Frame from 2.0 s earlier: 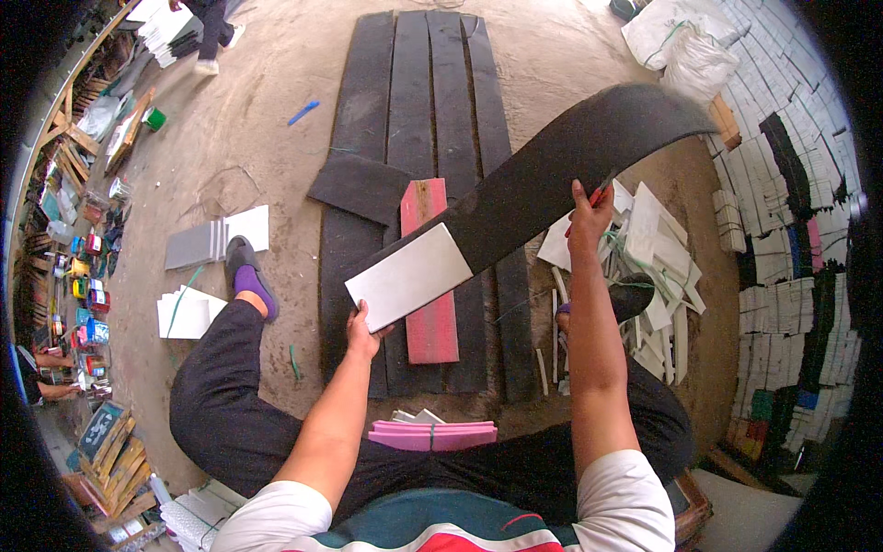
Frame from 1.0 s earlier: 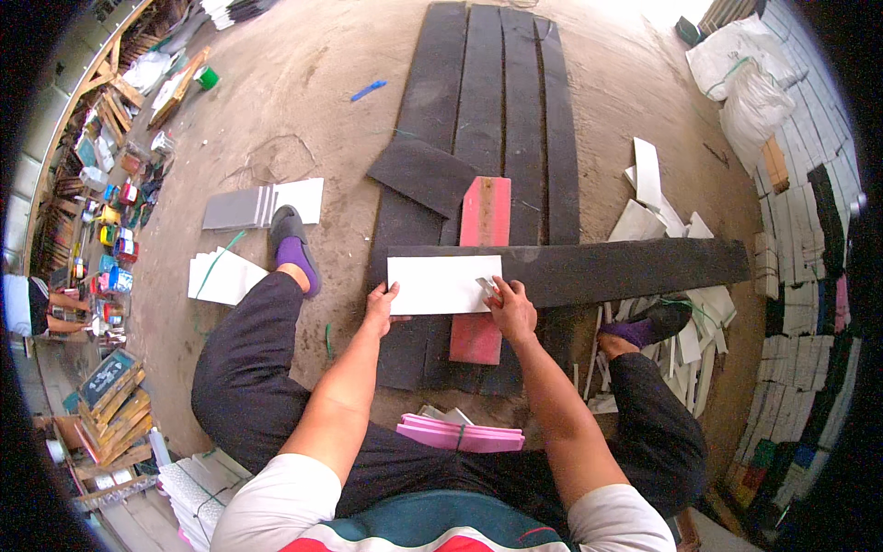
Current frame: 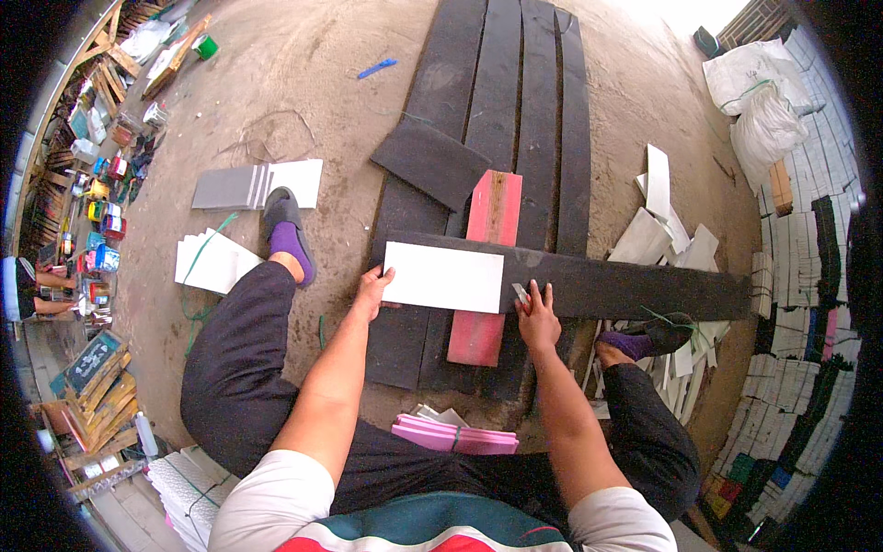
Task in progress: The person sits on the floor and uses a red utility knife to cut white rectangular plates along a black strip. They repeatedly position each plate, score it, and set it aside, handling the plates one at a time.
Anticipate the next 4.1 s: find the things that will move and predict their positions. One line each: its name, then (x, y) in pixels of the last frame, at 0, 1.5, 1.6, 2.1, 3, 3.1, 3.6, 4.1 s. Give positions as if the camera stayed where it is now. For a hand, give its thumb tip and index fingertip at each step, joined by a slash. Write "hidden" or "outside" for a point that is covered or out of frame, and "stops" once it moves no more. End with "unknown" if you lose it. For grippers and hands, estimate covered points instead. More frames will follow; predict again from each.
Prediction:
red utility knife: (521, 294) (476, 300) (476, 299) (471, 297) (517, 279) (512, 275) (503, 270) (499, 270)
left hand: (393, 267)/(397, 265) (388, 272)/(396, 274) (389, 274)/(396, 275) (449, 310)/(459, 268) (467, 312)/(484, 287) (468, 309)/(485, 286) (468, 300)/(485, 282) (469, 297)/(484, 283)
right hand: (519, 303)/(535, 283) (477, 316)/(488, 282) (477, 317)/(488, 283) (470, 314)/(482, 280) (516, 297)/(526, 276) (508, 299)/(521, 265) (499, 291)/(512, 264) (493, 291)/(509, 265)

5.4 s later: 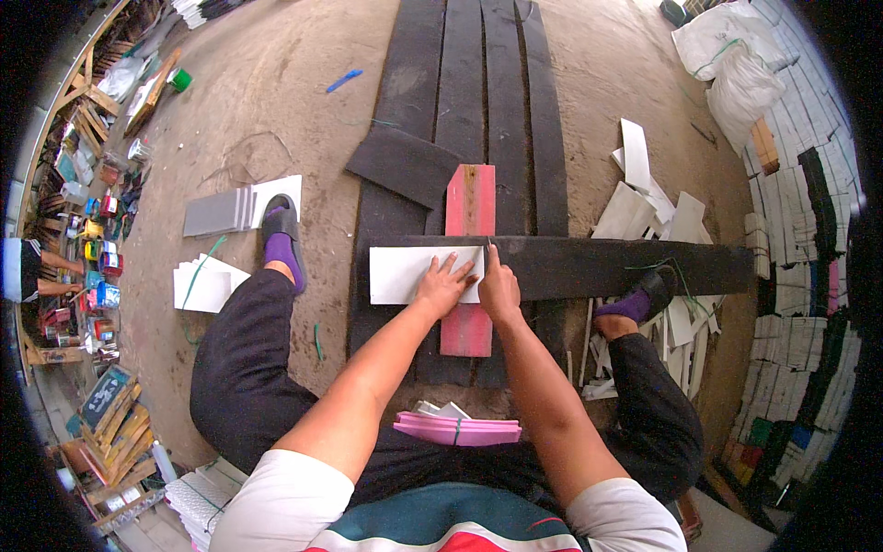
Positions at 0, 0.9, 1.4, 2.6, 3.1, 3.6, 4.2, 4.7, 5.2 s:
red utility knife: (488, 250) (484, 273) (486, 312) (482, 251) (487, 308) (493, 256) (483, 245) (483, 248) (485, 294)
right hand: (483, 278)/(496, 245) (480, 294)/(490, 271) (481, 341)/(492, 311) (477, 268)/(488, 250) (484, 334)/(492, 305) (497, 284)/(497, 254) (482, 270)/(490, 242) (480, 269)/(489, 246) (483, 317)/(491, 291)

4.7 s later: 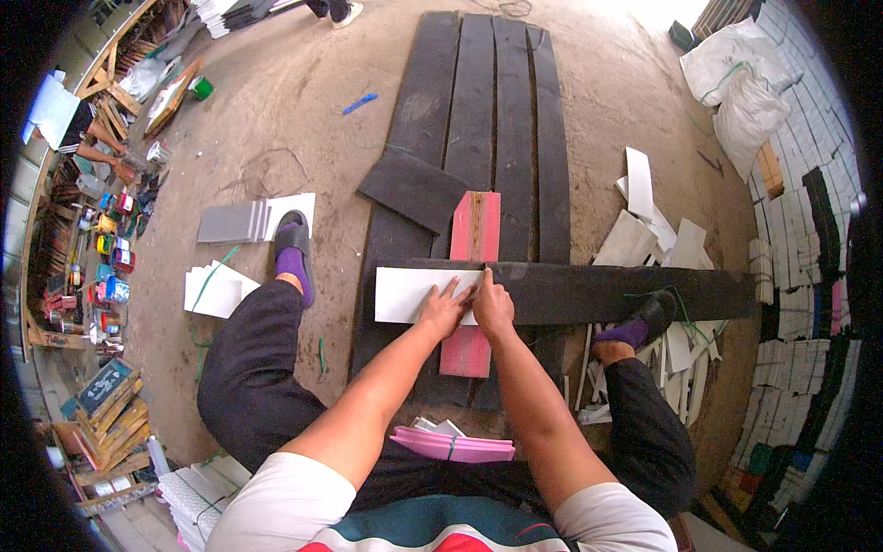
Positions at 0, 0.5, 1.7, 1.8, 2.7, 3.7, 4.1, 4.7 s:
white rectangular plate: (430, 295) (429, 294) (432, 295) (424, 296) (434, 277) (458, 265) (439, 275) (444, 277)
long black foam strip: (568, 294) (571, 293) (625, 291) (622, 282) (628, 268) stops
red utility knife: (486, 272) (485, 317) (561, 306) (562, 299) (507, 277) (544, 280) (577, 290) (583, 276)
short black foam piece: hidden hidden (433, 265) (425, 266) (434, 245) (407, 170) stops
left hand: (455, 316)/(472, 302) (454, 323)/(477, 297) (440, 313)/(422, 278) (433, 314)/(413, 279) (373, 273)/(396, 274) (419, 258)/(418, 256) (393, 281)/(393, 278) (398, 285)/(400, 281)
right hand: (482, 293)/(492, 271) (482, 339)/(492, 314) (544, 307)/(549, 302) (544, 296)/(551, 290) (492, 288)/(496, 290) (533, 277)/(531, 278) (575, 267)/(569, 274) (577, 263)/(577, 265)

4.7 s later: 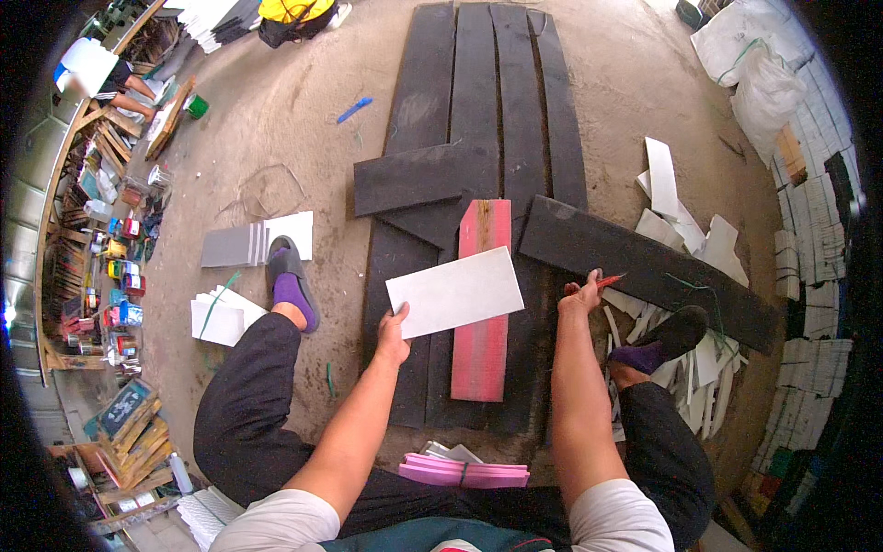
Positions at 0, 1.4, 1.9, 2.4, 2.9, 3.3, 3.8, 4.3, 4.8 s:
white rectangular plate: (455, 293) (463, 301) (473, 292) (468, 293) (533, 269) (591, 262) (558, 271) (468, 325) (474, 321)
long black foam strip: (646, 269) (646, 269) (646, 269) (646, 269) (646, 269) (652, 282) (647, 295) (587, 316) (591, 316)
red utility knife: (604, 283) (538, 294) (555, 294) (544, 284) (591, 303) (621, 324) (622, 297) (532, 329) (536, 322)
left hand: (406, 303)/(408, 298) (416, 308)/(414, 305) (414, 298)/(398, 278) (414, 315)/(400, 292) (459, 269)/(460, 278) (513, 245)/(501, 237) (501, 263)/(496, 256) (405, 328)/(417, 325) (414, 324)/(424, 320)
right hand: (598, 269)/(599, 271) (519, 307)/(522, 300) (535, 303)/(539, 298) (528, 299)/(534, 297) (575, 304)/(576, 303) (611, 318)/(611, 318) (609, 298)/(613, 294) (520, 340)/(533, 327) (524, 338)/(536, 324)

